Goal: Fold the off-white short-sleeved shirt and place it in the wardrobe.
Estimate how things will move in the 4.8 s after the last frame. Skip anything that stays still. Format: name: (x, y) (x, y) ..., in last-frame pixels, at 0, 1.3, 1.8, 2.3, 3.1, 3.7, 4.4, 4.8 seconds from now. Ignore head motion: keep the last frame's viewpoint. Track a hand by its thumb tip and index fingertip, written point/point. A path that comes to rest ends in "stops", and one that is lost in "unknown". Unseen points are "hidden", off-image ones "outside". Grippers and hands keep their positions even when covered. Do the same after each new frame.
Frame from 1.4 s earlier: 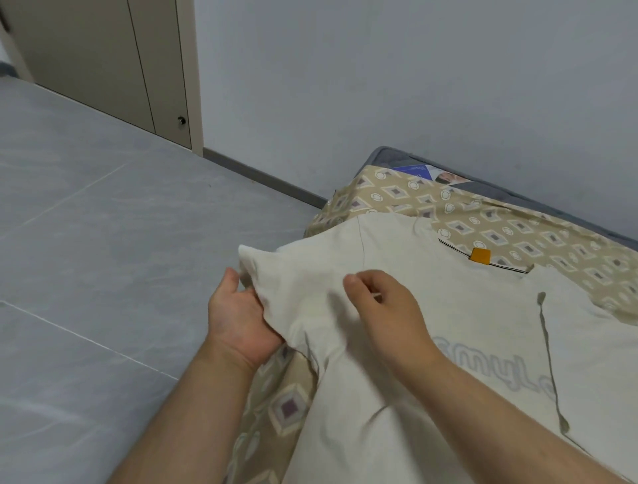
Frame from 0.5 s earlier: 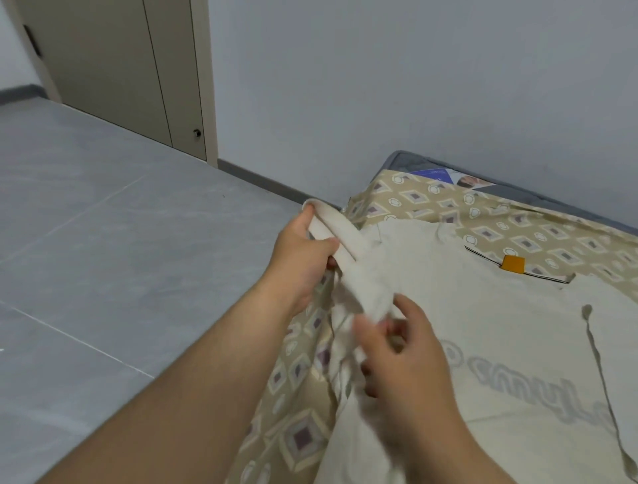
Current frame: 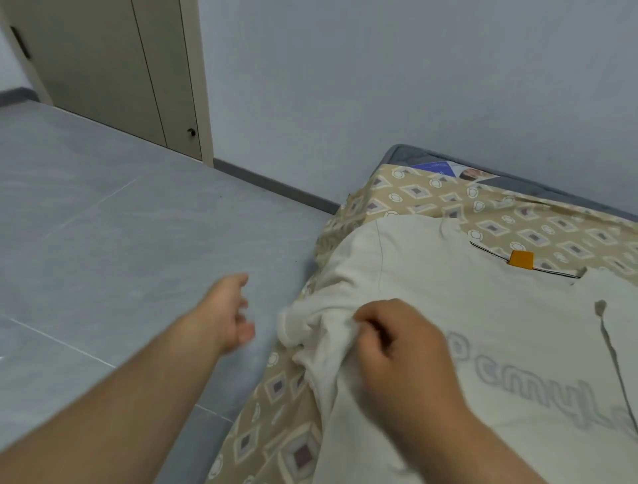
off-white short-sleeved shirt: (478, 364) (462, 373) (466, 375) (495, 390) (501, 394) (487, 392) (516, 483) outside
left hand: (253, 278)/(255, 304) (291, 314)/(318, 314) (277, 244)/(316, 243) (434, 369)/(422, 332) (425, 375)/(415, 385) (416, 334)/(398, 327) (454, 388)/(417, 324) outside
right hand: (363, 330)/(351, 329) (344, 263)/(359, 230) (385, 214)/(378, 207) (380, 230)/(388, 219) (384, 211)/(400, 233) (376, 209)/(383, 214) (515, 391)/(524, 346) outside

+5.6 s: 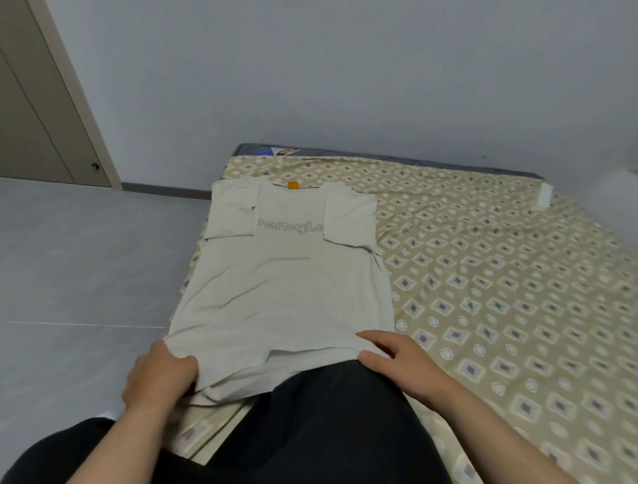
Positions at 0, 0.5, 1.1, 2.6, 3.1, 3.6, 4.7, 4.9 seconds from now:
off-white short-sleeved shirt: (286, 284) (287, 285) (287, 284) (299, 258) (305, 285) (293, 295) (288, 263) (285, 274)
left hand: (183, 367)/(169, 359) (134, 344)/(137, 347) (126, 365)/(127, 339) unknown
right hand: (359, 353)/(350, 336) (402, 346)/(389, 343) (403, 385)/(402, 370) (493, 289)/(489, 283) (552, 262)/(560, 278) (460, 261)/(470, 280) (368, 226)/(374, 218) (383, 279)/(386, 270)

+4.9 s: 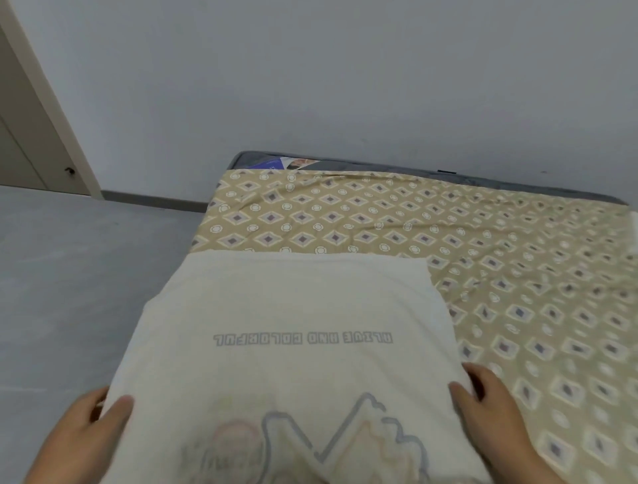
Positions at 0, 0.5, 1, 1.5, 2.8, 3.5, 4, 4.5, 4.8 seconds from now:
off-white short-sleeved shirt: (294, 374) (300, 379) (305, 380) (306, 379) outside (292, 383) (292, 388) (239, 418) (212, 413)
left hand: (124, 400)/(123, 399) outside outside outside unknown
right hand: (450, 387)/(455, 370) (478, 462)/(474, 453) (464, 455)/(467, 456) (495, 457)/(496, 460) outside (405, 269)/(406, 270) (436, 389)/(445, 380) (332, 365)/(321, 303) (203, 449)/(206, 401)

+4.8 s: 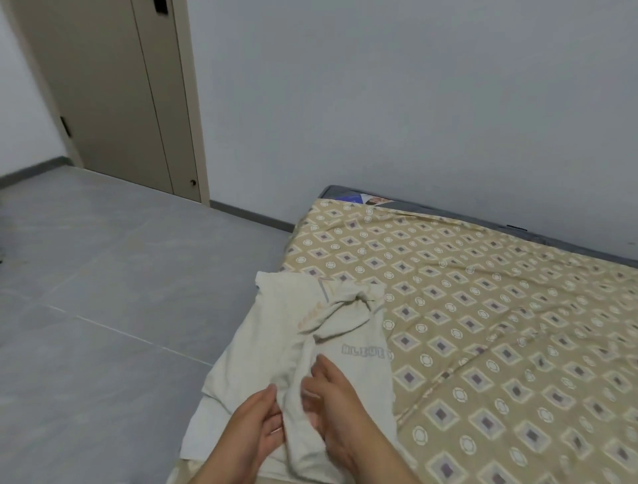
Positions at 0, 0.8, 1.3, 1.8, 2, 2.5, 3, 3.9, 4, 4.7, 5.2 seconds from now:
off-white short-sleeved shirt: (304, 369) (294, 369) (292, 368) (283, 368) (288, 368) (288, 370) (294, 392) (286, 391) (281, 404) outside (272, 438)
left hand: (276, 389)/(291, 393) (283, 374)/(274, 391) (259, 374)/(253, 367) (214, 374)/(207, 379) (229, 370)/(224, 380) (226, 427)/(205, 437) (200, 413)/(205, 425) (185, 413)/(190, 410) (175, 423)/(178, 392) (153, 465)/(150, 483) (203, 375)/(207, 391)
right hand: (300, 389)/(302, 360) (325, 262)/(316, 266) (300, 275)/(303, 276) (272, 277)/(274, 270) (341, 346)/(355, 329) (340, 432)/(338, 430) (360, 454)/(358, 465) (363, 446)/(361, 440) (368, 451)/(366, 416) (353, 471)/(363, 479) (357, 398)/(350, 414)

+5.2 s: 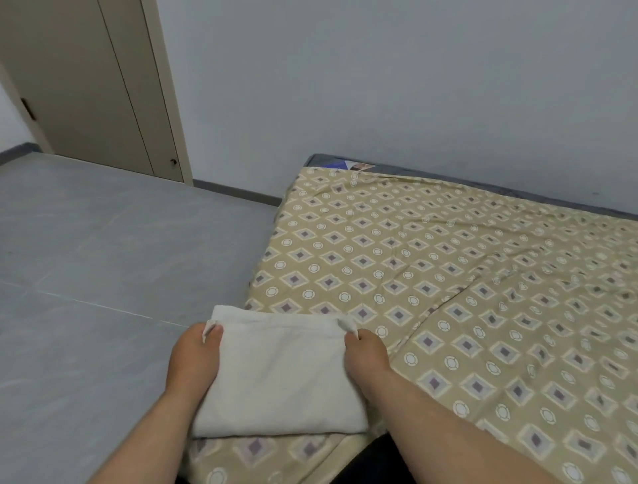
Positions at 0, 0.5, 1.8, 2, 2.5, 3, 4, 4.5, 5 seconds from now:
off-white short-sleeved shirt: (282, 372) (285, 370) (272, 413) (269, 408) (242, 345) (158, 290) hidden hidden hidden
left hand: (213, 326)/(218, 339) (228, 319)/(229, 333) (208, 402)/(208, 395) (205, 390)/(206, 386) (186, 342)/(195, 332) (128, 312)/(122, 305) unknown
right hand: (354, 334)/(349, 347) (358, 327)/(355, 348) (344, 382)/(342, 364) (340, 380)/(341, 359) (304, 311)/(299, 285) (199, 257)/(193, 244) unknown

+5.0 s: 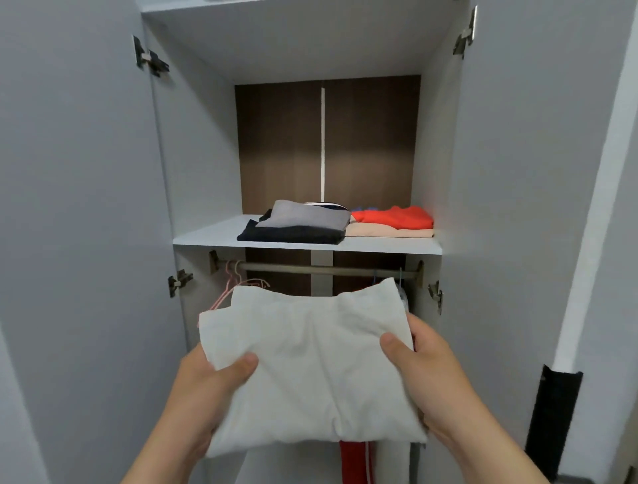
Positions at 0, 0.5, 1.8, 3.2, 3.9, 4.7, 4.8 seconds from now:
off-white short-sleeved shirt: (314, 367) (262, 266) (305, 218) stops
white wardrobe door with black handle: (513, 299) (513, 299) (513, 299) (513, 299) (513, 299) (501, 335) (494, 333)
left hand: (252, 359)/(248, 334) (224, 256)/(226, 243) (278, 213)/(274, 216) (280, 237)/(277, 222) (271, 342)/(277, 316) (380, 434)/(390, 391) (399, 435)/(405, 389)
right hand: (385, 333)/(373, 313) (316, 246)/(305, 232) (343, 215)/(345, 209) (320, 258)/(330, 233) (324, 343)/(326, 316) outside/(525, 419) (527, 477)/(556, 410)

